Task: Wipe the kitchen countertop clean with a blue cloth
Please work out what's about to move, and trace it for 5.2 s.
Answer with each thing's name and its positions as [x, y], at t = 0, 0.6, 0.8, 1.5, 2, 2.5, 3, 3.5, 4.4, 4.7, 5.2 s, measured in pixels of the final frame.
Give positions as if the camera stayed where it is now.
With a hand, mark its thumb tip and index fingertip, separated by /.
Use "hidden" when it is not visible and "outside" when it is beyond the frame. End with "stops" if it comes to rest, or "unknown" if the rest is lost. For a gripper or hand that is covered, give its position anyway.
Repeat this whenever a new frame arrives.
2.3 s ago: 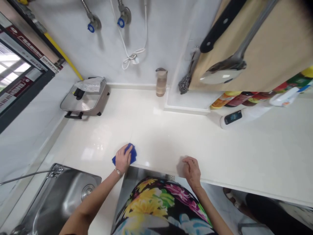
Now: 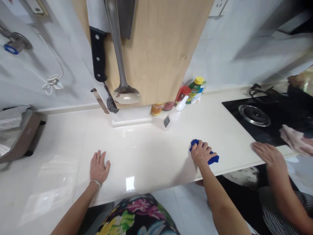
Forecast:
blue cloth: [204, 151] [155, 154] [152, 156] [158, 144] [143, 148] [149, 135] [133, 138] [136, 168] [135, 135] [109, 143] [104, 128]
left hand: [108, 162]/[105, 153] [107, 162]/[104, 154] [107, 163]/[104, 154] [107, 164]/[104, 155] [107, 164]/[104, 155] [107, 164]/[104, 155] [107, 164]/[104, 155] [89, 166]/[92, 158] [69, 174]/[61, 164] [68, 173]/[58, 164] [69, 173]/[57, 164]
right hand: [196, 145]/[199, 141] [148, 156]/[149, 144] [155, 155]/[154, 146] [155, 142]/[159, 138] [145, 151]/[146, 142] [145, 137]/[149, 129] [128, 140]/[133, 131] [133, 171]/[133, 158] [130, 135]/[138, 129] [105, 147]/[108, 136] [100, 131]/[103, 122]

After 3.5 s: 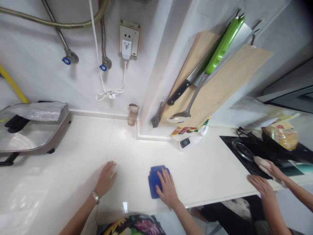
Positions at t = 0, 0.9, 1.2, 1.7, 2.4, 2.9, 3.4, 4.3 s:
blue cloth: [159, 181] [156, 149] [132, 152] [127, 137] [132, 153] [168, 174] [181, 191] [159, 192]
left hand: [114, 172]/[116, 164] [94, 177]/[89, 165] [95, 176]/[89, 164] [96, 176]/[88, 164] [94, 178]/[88, 167] [96, 176]/[89, 166] [97, 177]/[91, 165] [99, 176]/[92, 165]
right hand: [157, 185]/[157, 171] [152, 148]/[158, 144] [128, 155]/[132, 145] [123, 139]/[127, 131] [128, 156]/[130, 146] [167, 178]/[168, 167] [177, 194]/[183, 184] [158, 199]/[158, 183]

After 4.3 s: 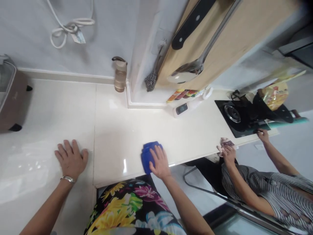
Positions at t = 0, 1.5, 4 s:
blue cloth: [152, 157] [122, 128] [101, 103]
left hand: [86, 150]/[75, 141] [83, 153]/[73, 144] [112, 103]/[109, 96]
right hand: [151, 162]/[151, 150] [116, 131]/[122, 120] [166, 144]/[167, 138]

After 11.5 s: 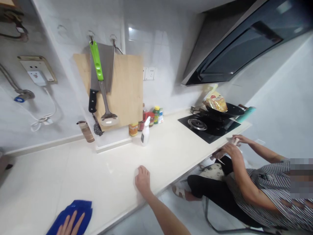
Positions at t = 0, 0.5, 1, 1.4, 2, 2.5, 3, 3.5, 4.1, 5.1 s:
blue cloth: [79, 211] [66, 227] [66, 203] [69, 214] [98, 195] [116, 172] [78, 181] [49, 214] [82, 169] [88, 156]

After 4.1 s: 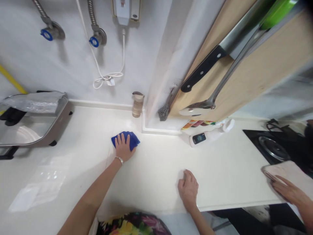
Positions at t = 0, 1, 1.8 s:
blue cloth: [126, 140] [131, 129] [127, 177]
left hand: [134, 147]/[128, 135] [138, 136]/[137, 125] [128, 189]/[134, 172]

